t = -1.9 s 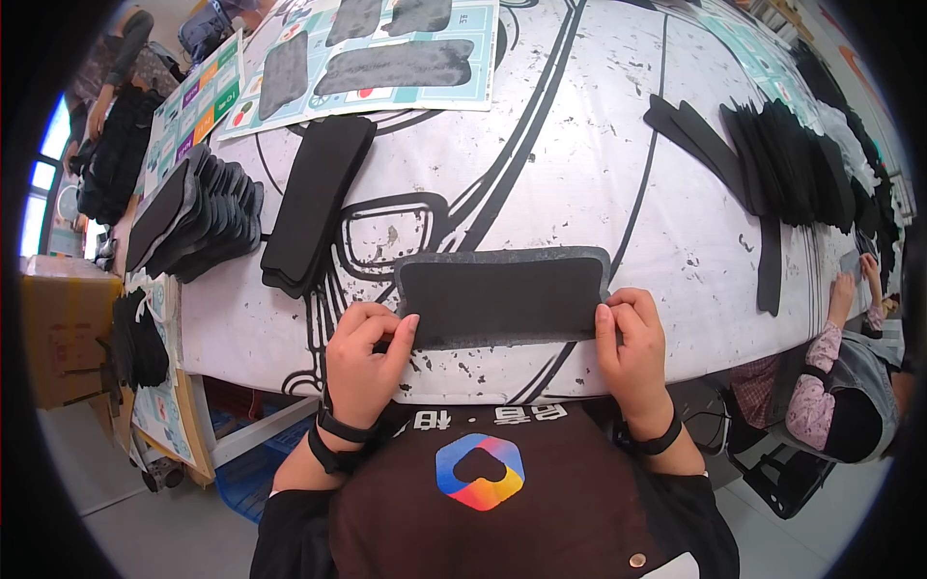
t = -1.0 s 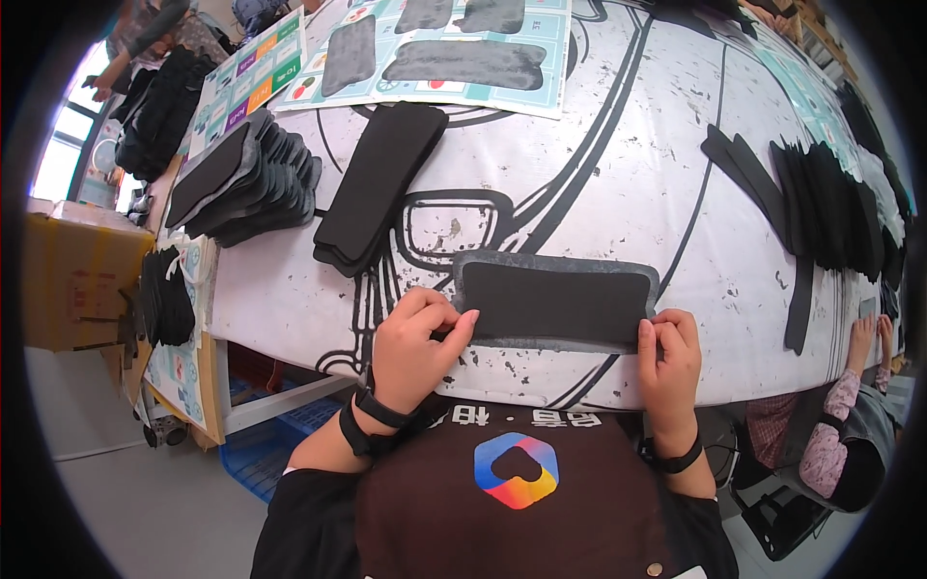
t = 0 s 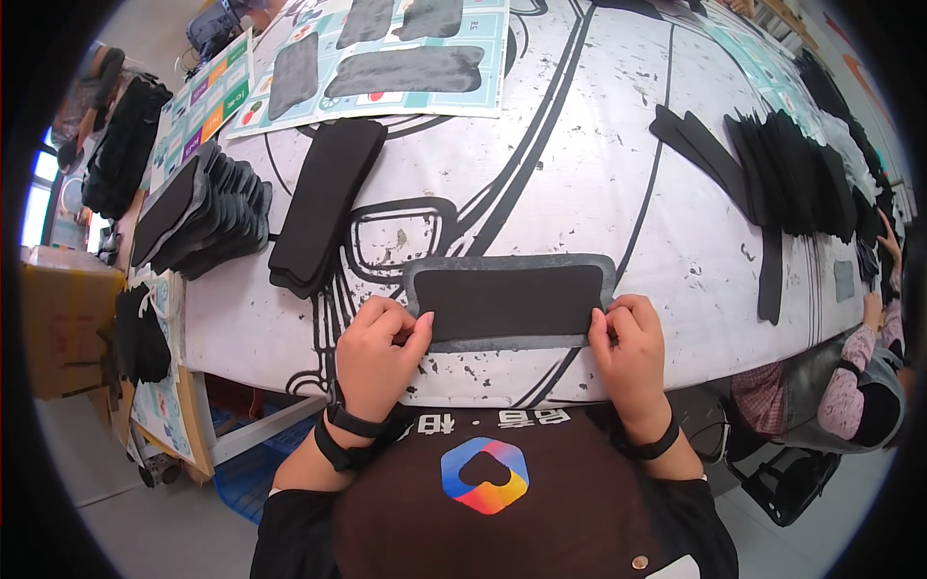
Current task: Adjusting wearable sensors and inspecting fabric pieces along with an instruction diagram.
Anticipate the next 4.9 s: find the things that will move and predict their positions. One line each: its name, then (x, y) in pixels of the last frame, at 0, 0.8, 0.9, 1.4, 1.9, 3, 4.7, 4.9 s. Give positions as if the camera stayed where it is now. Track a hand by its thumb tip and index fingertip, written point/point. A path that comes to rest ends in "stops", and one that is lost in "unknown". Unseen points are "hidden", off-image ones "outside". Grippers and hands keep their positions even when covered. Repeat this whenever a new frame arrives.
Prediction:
black fabric piece with gray border: (508, 303) (497, 298) (498, 295) (485, 347) (508, 325) (514, 327) (162, 204) (162, 204)
left hand: (426, 321)/(410, 333) (477, 363)/(469, 289) (473, 372)/(464, 291) (411, 399)/(447, 369) (430, 329)/(397, 263) (443, 355)/(423, 326) (158, 380)/(137, 349) (183, 429)/(163, 407)
right hand: (596, 319)/(610, 329) (498, 355)/(501, 286) (501, 359)/(511, 286) (564, 399)/(561, 341) (610, 337)/(636, 278) (640, 337)/(672, 274) (548, 62)/(550, 66) (483, 62)/(492, 69)

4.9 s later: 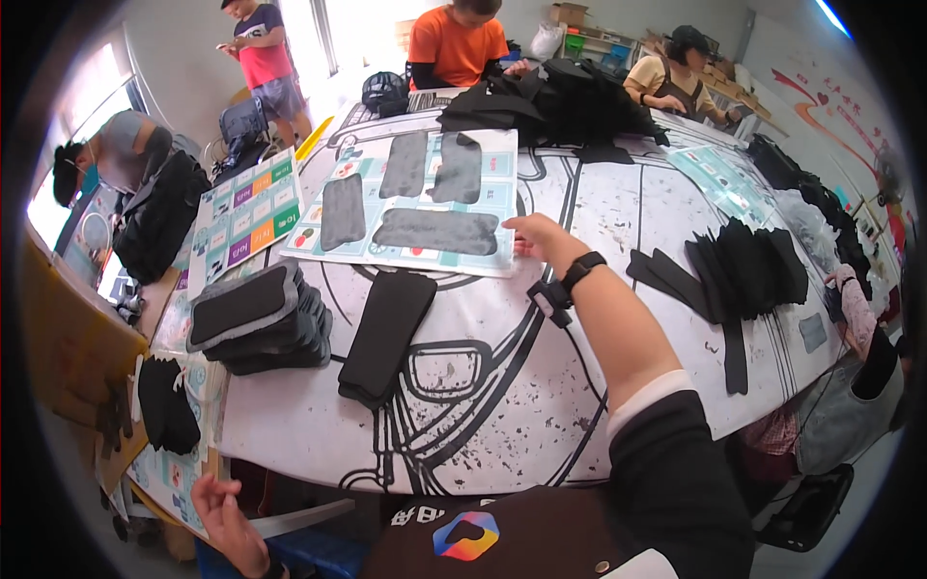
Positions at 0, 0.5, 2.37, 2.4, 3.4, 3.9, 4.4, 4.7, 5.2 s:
teal poster board with gray fabric patches: (413, 200) (417, 185) (845, 288) (845, 290) (832, 288) (824, 280) (831, 289) (816, 270) (793, 258)
left hand: (227, 499)/(208, 474) (241, 497)/(217, 468) (720, 256)/(716, 207) (720, 257)/(717, 208) (673, 159)/(629, 166) (588, 101)/(555, 117) (598, 94)/(553, 77) (571, 121)/(577, 126) (563, 213)/(558, 221)
right hand: (501, 223)/(507, 228) (496, 205)/(493, 187) (827, 443)/(835, 423) (827, 444)/(836, 425) (822, 444)/(829, 425) (824, 438)/(833, 417) (829, 437)/(835, 415) (827, 438)/(829, 418) (810, 418)/(816, 394)

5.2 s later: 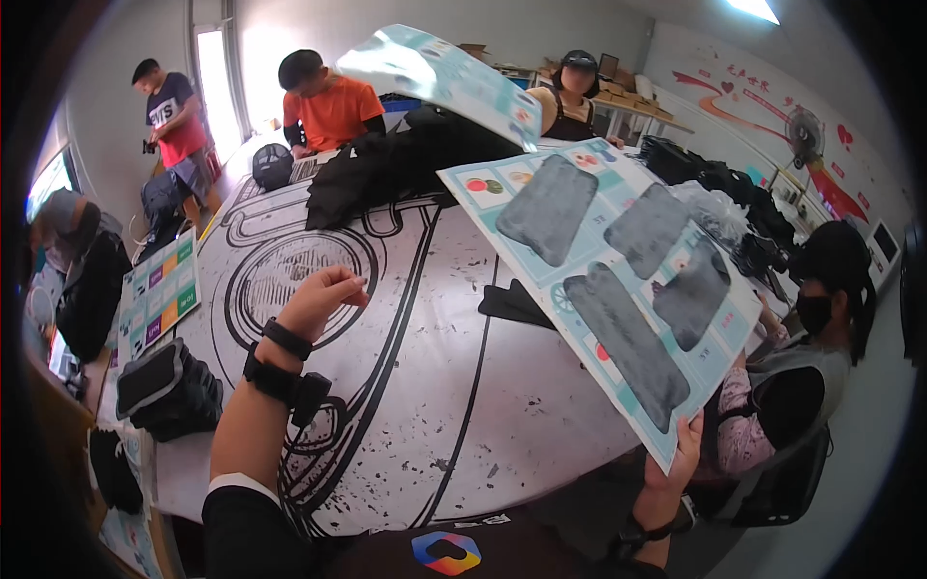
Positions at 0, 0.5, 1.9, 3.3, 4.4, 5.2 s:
teal poster board with gray fabric patches: (616, 268) (631, 287) (567, 216) stops
teal fruit-train poster board: (442, 80) (442, 80) (442, 80) (442, 80) (442, 80) (448, 151)
left hand: (362, 280)/(362, 286) (336, 186)/(342, 190) (213, 257)/(225, 261) (349, 235)/(345, 237) (380, 266)/(386, 255) (180, 493)/(175, 477)
right hand: (684, 417)/(691, 391) (691, 440)/(696, 414) (466, 355)/(455, 345) (343, 492)/(324, 470) (576, 284)/(569, 272) (543, 204)/(544, 201)

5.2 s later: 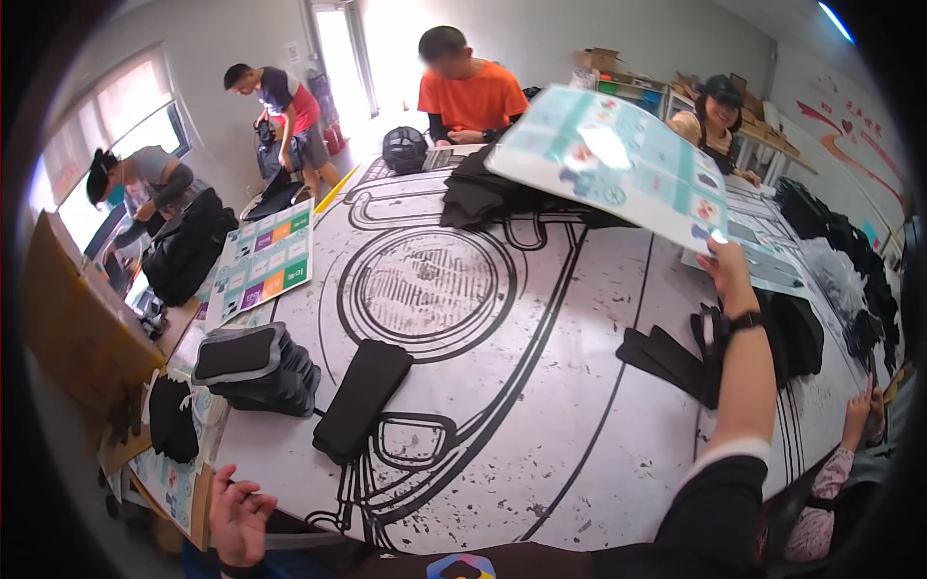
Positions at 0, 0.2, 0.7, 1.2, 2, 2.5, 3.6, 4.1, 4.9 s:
teal fruit-train poster board: (616, 159) (642, 194) (564, 195) (295, 293) (180, 244) (221, 278) (237, 275) stops
left hand: (224, 486)/(224, 466) (256, 470)/(258, 446) (220, 448)/(276, 391) (209, 470)/(179, 428) (166, 333)/(161, 324) (128, 330)/(133, 320) (320, 308)/(345, 298) (347, 372)/(370, 362) (474, 379)/(483, 377)
right hand: (708, 239)/(707, 236) (729, 268)/(735, 245) (753, 383)/(774, 332) (628, 398)/(640, 312) (732, 501)/(774, 443) (696, 492)/(739, 434) (673, 336)/(656, 326) (602, 255)/(589, 257) (576, 370)/(563, 372)

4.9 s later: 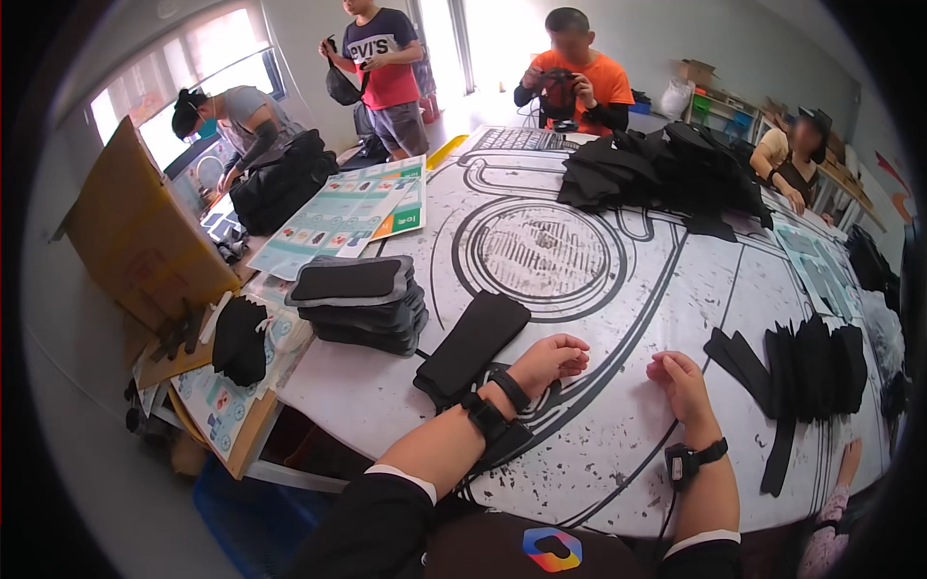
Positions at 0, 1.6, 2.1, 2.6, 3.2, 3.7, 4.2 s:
left hand: (579, 350)/(586, 350) (578, 358)/(579, 353) (579, 361)/(581, 353) (581, 362)/(582, 355) (577, 364)/(579, 354) stops
right hand: (667, 358)/(655, 359) (681, 374)/(674, 353) unknown

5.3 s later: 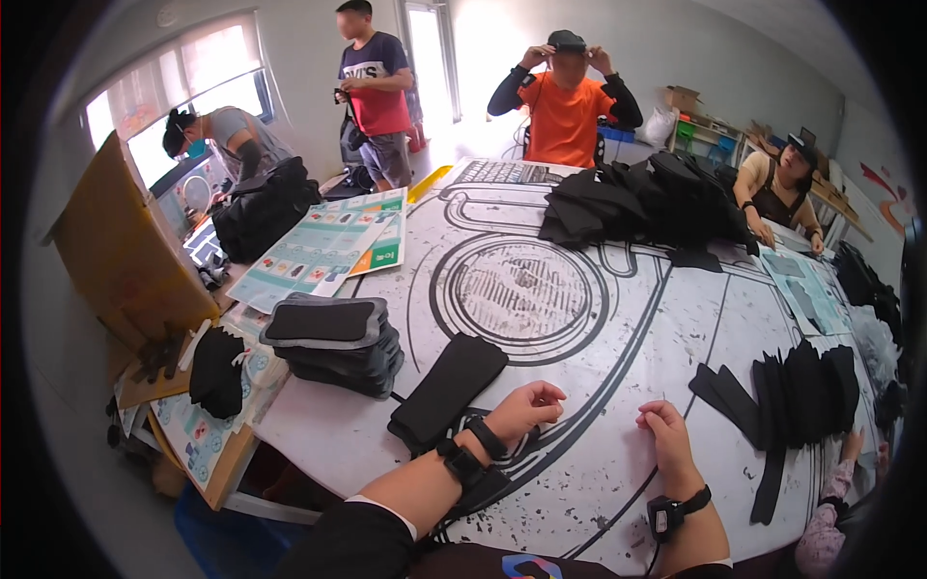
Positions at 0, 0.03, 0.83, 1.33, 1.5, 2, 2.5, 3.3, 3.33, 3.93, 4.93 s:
left hand: (561, 410)/(564, 400) (560, 409)/(563, 400) (564, 402)/(562, 383) (632, 468)/(623, 472) (584, 418)/(618, 419) (554, 378)/(598, 391) (585, 433)/(575, 488) (559, 412)/(557, 407) (559, 413)/(557, 408) (563, 422)/(559, 415) (546, 374)/(546, 371)
right hand: (650, 415)/(643, 410) (648, 414)/(641, 410) (652, 415)/(648, 403) (693, 520)/(577, 569) (738, 466)/(653, 502) (674, 435)/(595, 462) (680, 455)/(610, 517) (636, 416)/(624, 423) (636, 416)/(624, 423) (635, 418)/(622, 424) (641, 415)/(631, 422)

